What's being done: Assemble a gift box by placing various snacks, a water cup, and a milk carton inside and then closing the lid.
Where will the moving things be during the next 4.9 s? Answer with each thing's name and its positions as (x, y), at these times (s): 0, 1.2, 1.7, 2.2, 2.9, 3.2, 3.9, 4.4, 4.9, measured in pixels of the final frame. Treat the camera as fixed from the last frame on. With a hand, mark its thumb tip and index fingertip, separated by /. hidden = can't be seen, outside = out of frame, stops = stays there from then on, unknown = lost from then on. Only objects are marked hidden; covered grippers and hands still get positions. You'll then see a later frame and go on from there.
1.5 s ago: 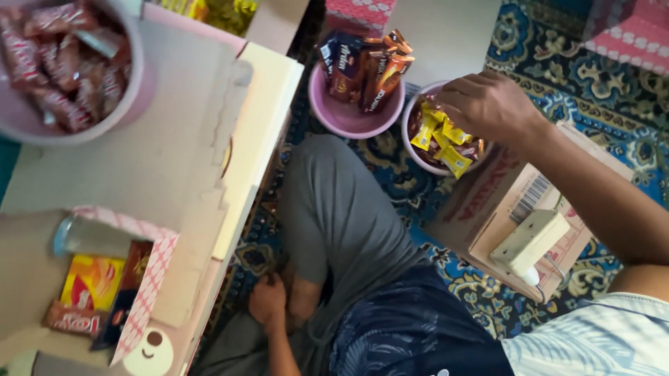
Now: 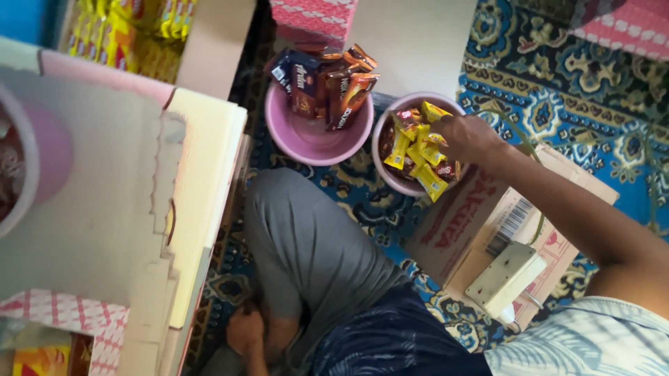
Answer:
yellow Siip snack packet: (434, 117) (222, 306) outside outside outside outside outside outside outside
left hand: (246, 302)/(251, 311) (254, 329)/(254, 321) outside outside outside outside outside outside outside
right hand: (437, 144)/(426, 128) (227, 294)/(198, 292) outside outside outside outside outside outside outside

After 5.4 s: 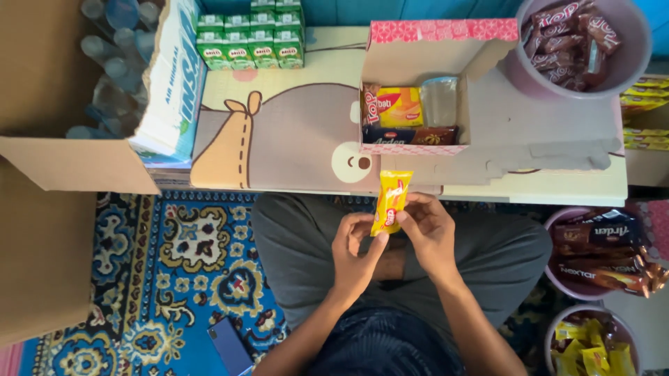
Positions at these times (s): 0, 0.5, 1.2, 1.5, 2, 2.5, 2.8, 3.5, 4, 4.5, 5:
yellow Siip snack packet: (392, 203) (408, 143) (399, 96) (397, 94) (395, 100) (393, 102) (389, 104) stops
left hand: (387, 233)/(372, 218) (371, 183)/(369, 179) (379, 113)/(366, 107) (384, 110)/(366, 96) (380, 117)/(365, 101) (380, 106)/(373, 82) (376, 107)/(365, 102) (376, 110)/(366, 103) (375, 109)/(368, 100) (374, 108)/(367, 100) (370, 112)/(367, 104)
right hand: (398, 212)/(406, 196) (415, 155)/(424, 142) (408, 101)/(413, 92) (405, 99)/(409, 90) (403, 105)/(407, 92) (399, 110)/(402, 95) (396, 113)/(397, 94) (397, 114)/(395, 101) (396, 114)/(396, 99) (392, 112)/(397, 96) (408, 106)/(414, 88)

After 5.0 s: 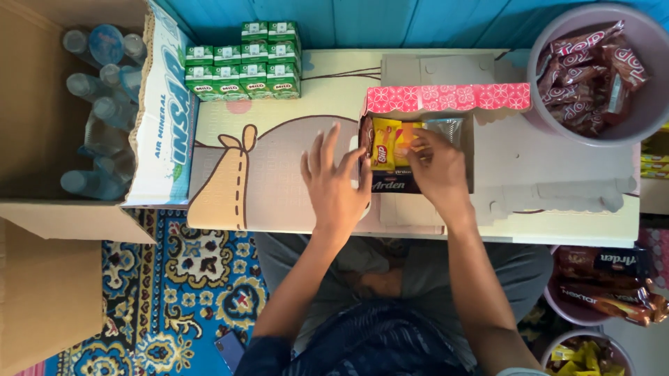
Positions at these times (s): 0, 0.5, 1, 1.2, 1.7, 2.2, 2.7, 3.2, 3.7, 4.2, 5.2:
left hand: (366, 162)/(363, 153) (352, 254)/(352, 251) (321, 258)/(311, 250) (306, 261)/(282, 236) (309, 256)/(281, 232) (310, 256)/(282, 232) (310, 257)/(282, 233) (310, 258)/(282, 234) (309, 260)/(281, 235) (253, 252)/(239, 250) (253, 252)/(235, 251)
right hand: (407, 150)/(414, 131) (453, 160)/(450, 151) (458, 187)/(454, 184) (455, 194)/(450, 189) (447, 197)/(441, 193) (442, 197)/(438, 194) (435, 196)/(430, 193) (417, 196)/(414, 191) (400, 194)/(395, 191) (360, 199)/(358, 194) (206, 73)/(202, 42)

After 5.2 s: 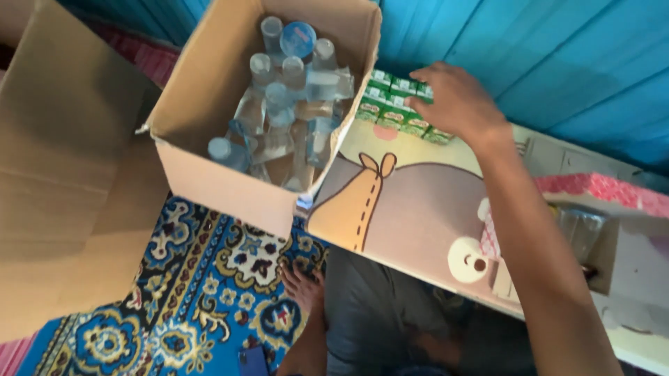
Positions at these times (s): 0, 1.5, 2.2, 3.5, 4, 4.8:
green Milo milk carton: (380, 79) (394, 67) (407, 42) (401, 276) (339, 232) (324, 227)
cardboard box of water cups: (268, 110) (268, 110) (268, 110) (268, 110) (280, 118) (261, 110)
left hand: (311, 270)/(293, 263) (314, 270)/(296, 264) (312, 270)/(295, 261) (295, 247)/(255, 236) (291, 202)/(255, 178) (270, 194)/(235, 177)
right hand: (410, 101)/(413, 73) (378, 93)/(399, 79) (397, 47)/(414, 12) (398, 263)/(377, 238) (330, 227)/(333, 174) (312, 221)/(316, 163)

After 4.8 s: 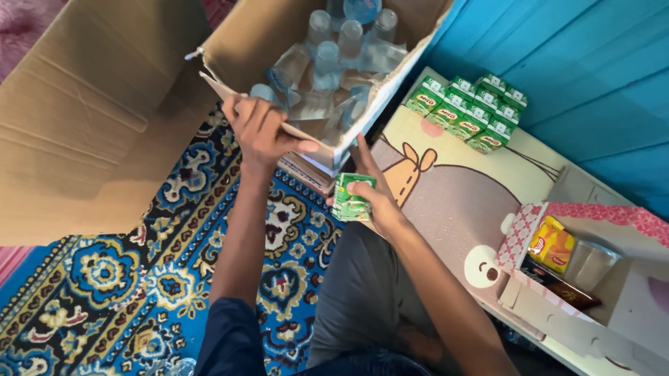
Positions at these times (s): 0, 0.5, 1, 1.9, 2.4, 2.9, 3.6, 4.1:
green Milo milk carton: (354, 197) (352, 204) (353, 198) (377, 202) (412, 273) (395, 270) (349, 214) (390, 235)
cardboard box of water cups: (319, 68) (325, 70) (327, 71) (327, 71) (322, 84) (316, 78) (323, 73) (317, 72)
left hand: (317, 151)/(282, 127) (318, 151)/(285, 128) (305, 155)/(269, 141) (323, 152)/(291, 145) (295, 197)/(267, 184) (221, 146)/(216, 125) (230, 130)/(208, 114) (265, 146)/(242, 134)
right hand: (347, 188)/(360, 134) (349, 195)/(359, 139) (352, 190)/(353, 137) (378, 195)/(371, 148) (411, 266)/(395, 224) (395, 250)/(385, 215) (335, 196)/(359, 145) (377, 221)/(393, 176)

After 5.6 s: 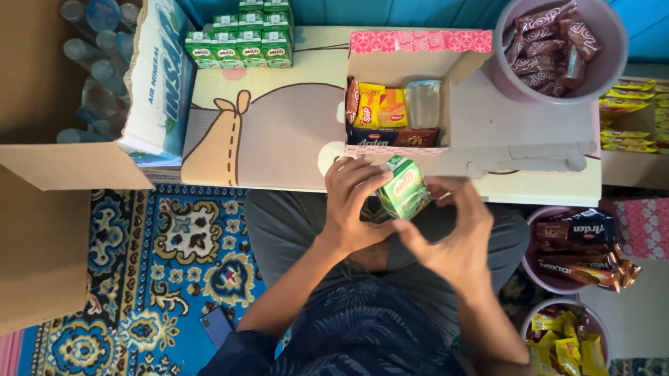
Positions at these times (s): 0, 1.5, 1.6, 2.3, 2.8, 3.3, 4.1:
green Milo milk carton: (401, 188) (396, 212) (395, 213) (426, 186) (434, 155) (419, 120) (395, 105)
left hand: (410, 219)/(391, 175) (397, 236)/(391, 177) (396, 238)/(390, 179) (387, 237)/(388, 216) (355, 217)/(349, 217) (355, 219)/(349, 220) (362, 205)/(349, 214)
right hand: (392, 223)/(431, 175) (404, 241)/(412, 176) (403, 242)/(409, 178) (430, 211)/(438, 158) (438, 178)/(445, 128) (422, 143)/(428, 94) (402, 126)/(405, 87)

